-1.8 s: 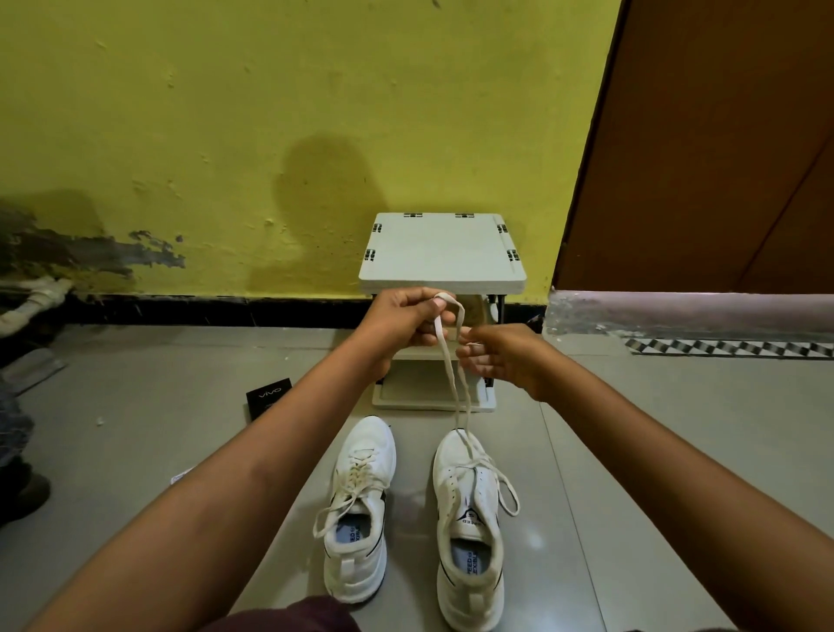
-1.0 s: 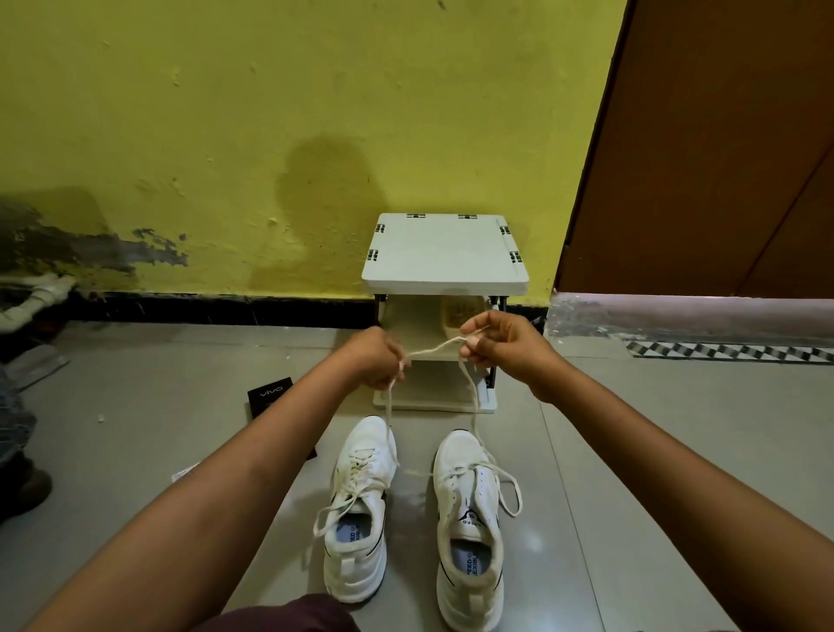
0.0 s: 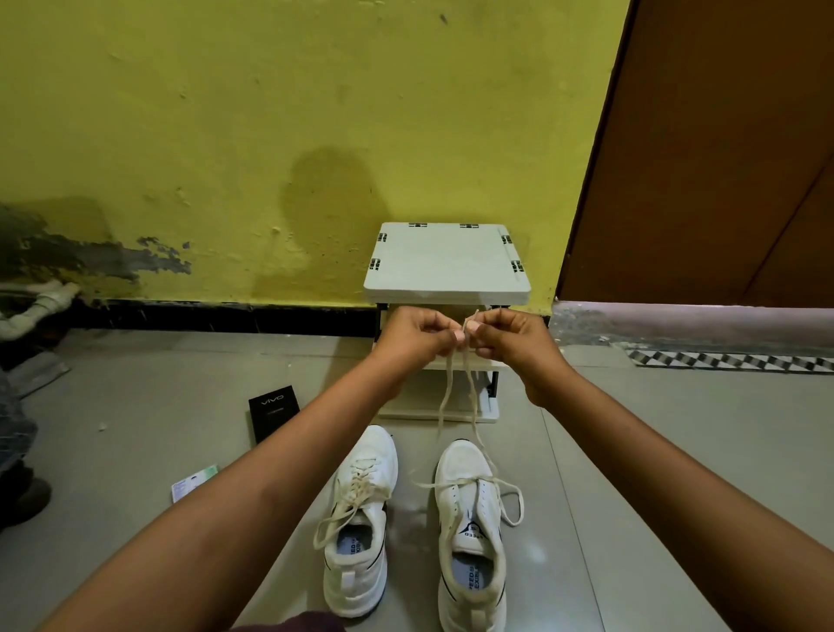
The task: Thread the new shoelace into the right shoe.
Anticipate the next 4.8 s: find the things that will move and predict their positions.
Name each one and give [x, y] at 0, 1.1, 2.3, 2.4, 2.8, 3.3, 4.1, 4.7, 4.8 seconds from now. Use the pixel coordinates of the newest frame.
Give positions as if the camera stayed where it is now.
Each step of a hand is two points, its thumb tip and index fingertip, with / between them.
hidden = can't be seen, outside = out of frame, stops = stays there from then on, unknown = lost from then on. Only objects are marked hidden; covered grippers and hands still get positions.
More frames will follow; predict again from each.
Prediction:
white shoelace: [468, 371] [465, 357] [441, 340] [426, 347] [403, 363] [432, 424] [507, 396] [524, 496] [519, 517]
left hand: [461, 331]/[464, 332] [460, 305]/[469, 313] [400, 310]/[410, 327] [365, 313]/[377, 326] [309, 334]/[314, 331] [359, 342]/[378, 336] [437, 348]/[447, 336] [463, 422]/[460, 407] [466, 456]/[453, 440]
right hand: [470, 324]/[464, 323] [449, 320]/[443, 325] [468, 356]/[466, 379] [473, 374]/[473, 395] [488, 394]/[490, 415] [522, 358]/[515, 371] [514, 393]/[509, 405] [472, 428]/[469, 429] [473, 452]/[470, 453]

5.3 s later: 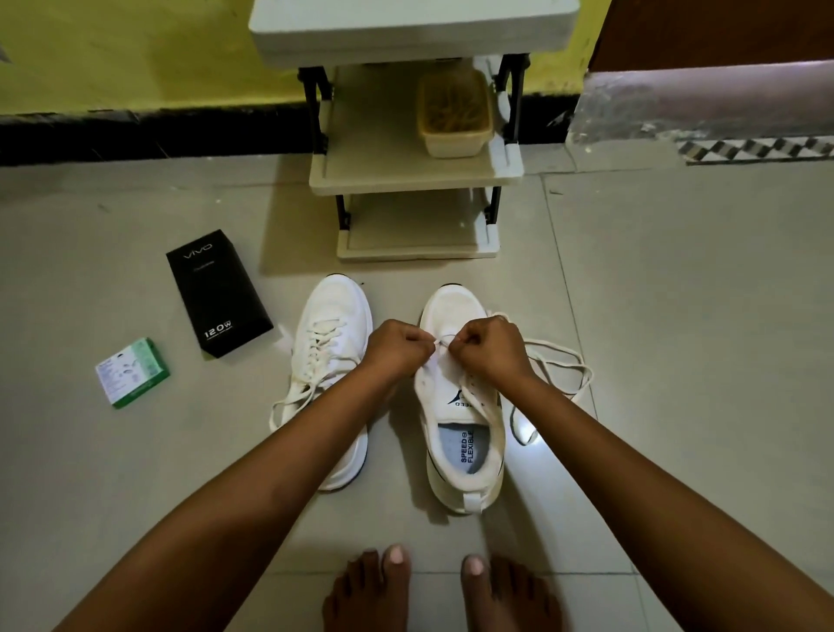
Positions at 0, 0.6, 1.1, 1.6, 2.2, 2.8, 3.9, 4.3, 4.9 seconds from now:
white shoelace: [558, 365] [551, 363] [550, 363] [555, 363] [434, 341] [427, 318] [474, 353] [480, 357] [482, 356]
left hand: [425, 344]/[435, 341] [422, 348]/[436, 338] [422, 347]/[440, 339] [429, 333]/[431, 335] [440, 326]/[432, 348] [416, 272]/[415, 287] [413, 324]/[425, 323] [437, 327]/[446, 325] [426, 315]/[441, 314]
right hand: [455, 339]/[456, 350] [453, 341]/[452, 348] [454, 343]/[448, 348] [449, 344]/[453, 323] [444, 357]/[457, 315] [445, 358]/[457, 318] [515, 333]/[517, 342] [518, 314]/[508, 290] [519, 308]/[516, 317]

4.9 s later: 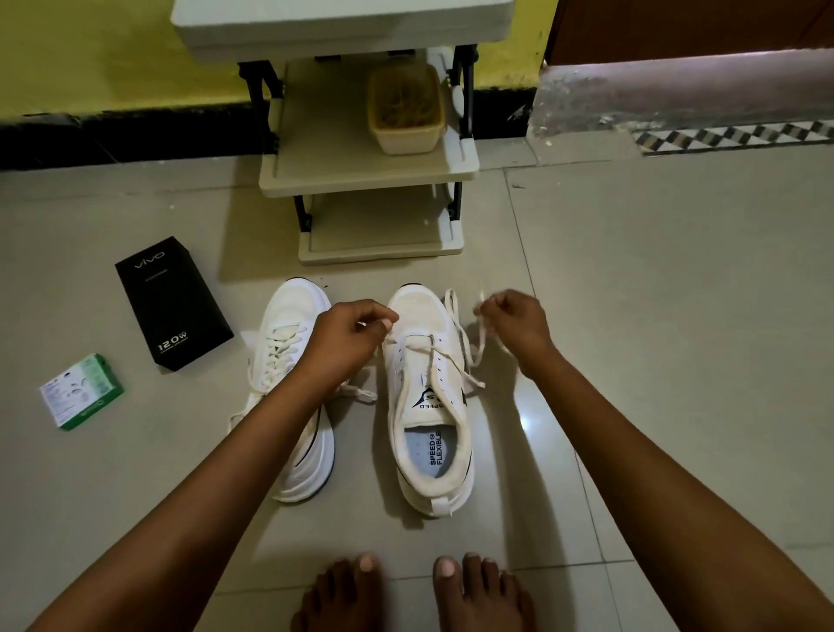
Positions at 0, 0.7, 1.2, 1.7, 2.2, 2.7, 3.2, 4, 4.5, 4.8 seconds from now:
white shoelace: [446, 354] [398, 289] [420, 359] [424, 412] [427, 388] [434, 366] [443, 361] [424, 347] [454, 335] [430, 340]
left hand: [386, 316]/[401, 315] [291, 222]/[302, 218] [412, 320]/[417, 320] [422, 338]/[420, 339] [422, 344]/[435, 341] [406, 330]/[423, 319] [386, 340]/[416, 324] [386, 346]/[401, 329] [391, 337]/[388, 339] [389, 337]/[389, 340]
right hand: [482, 304]/[479, 314] [482, 310]/[466, 327] [436, 341]/[451, 333] [429, 345]/[442, 333] [445, 345]/[441, 333] [450, 326]/[450, 331] [456, 292]/[461, 294] [435, 350]/[435, 313] [496, 241]/[492, 258] [448, 316]/[455, 335]

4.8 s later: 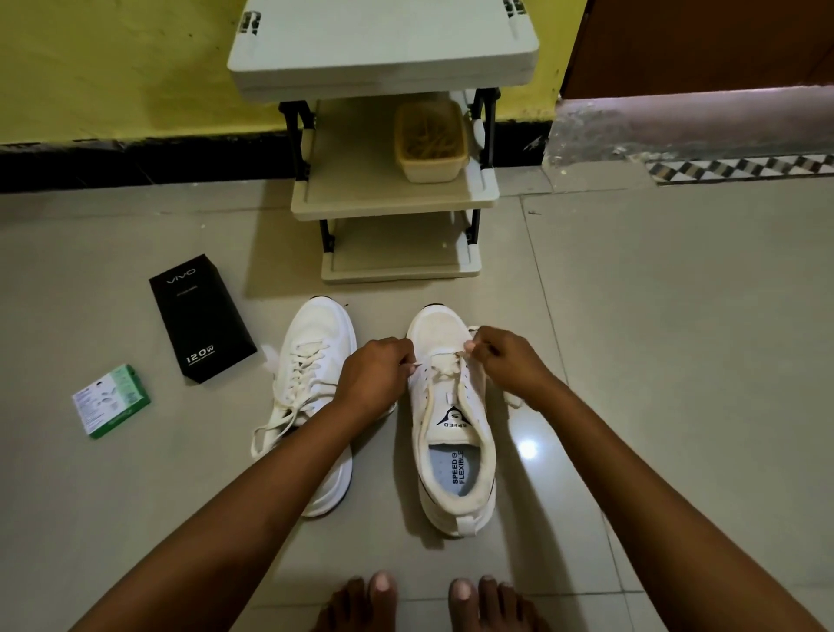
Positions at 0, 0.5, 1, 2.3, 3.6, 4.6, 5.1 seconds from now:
white shoelace: [450, 360] [450, 362] [460, 357] outside hidden [452, 359] [444, 357]
white sneaker: [452, 418] [448, 419] [471, 405] [471, 405] [471, 405] [454, 422] [455, 420]
left hand: [410, 355]/[409, 358] [414, 338]/[418, 345] [423, 357]/[426, 359] unknown
right hand: [468, 336]/[474, 355] [451, 373]/[454, 340] [481, 330]/[480, 348] unknown

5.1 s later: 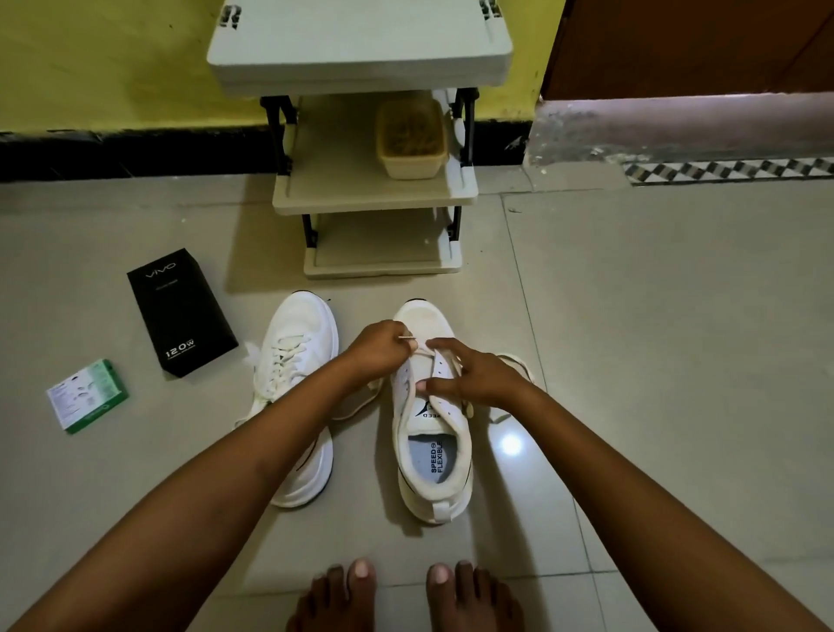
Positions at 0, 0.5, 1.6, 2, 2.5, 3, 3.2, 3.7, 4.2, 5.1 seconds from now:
white shoelace: [422, 351] [409, 351] [457, 131] hidden hidden hidden outside [337, 249] [383, 357] [425, 359]
left hand: [412, 339]/[409, 348] [403, 354]/[395, 350] outside unknown
right hand: [415, 382]/[427, 337] [416, 382]/[427, 340] outside unknown

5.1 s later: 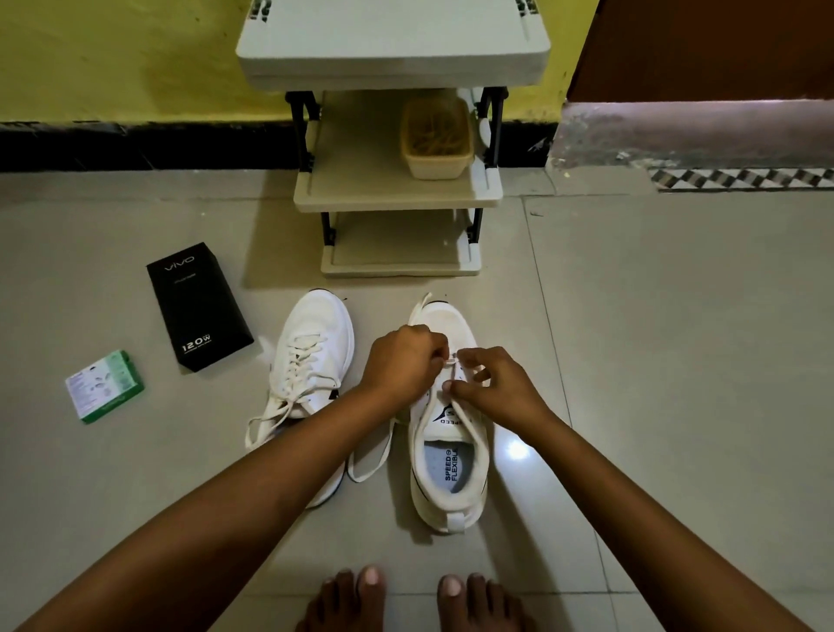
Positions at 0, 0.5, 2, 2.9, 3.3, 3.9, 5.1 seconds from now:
white shoelace: [443, 364] [450, 362] [442, 364] [485, 334] [477, 386] [444, 340] [485, 327]
left hand: [442, 348]/[448, 344] [447, 348]/[443, 351] [447, 374]/[438, 339] [440, 380]/[439, 339] [440, 376]/[424, 336] [432, 287]/[445, 310] [380, 343]/[396, 339]
right hand: [445, 380]/[456, 346] [462, 373]/[462, 353] [463, 362]/[476, 364] [517, 264]/[517, 289] [526, 379]/[541, 395] [437, 349]/[425, 340] [526, 313]/[521, 319]

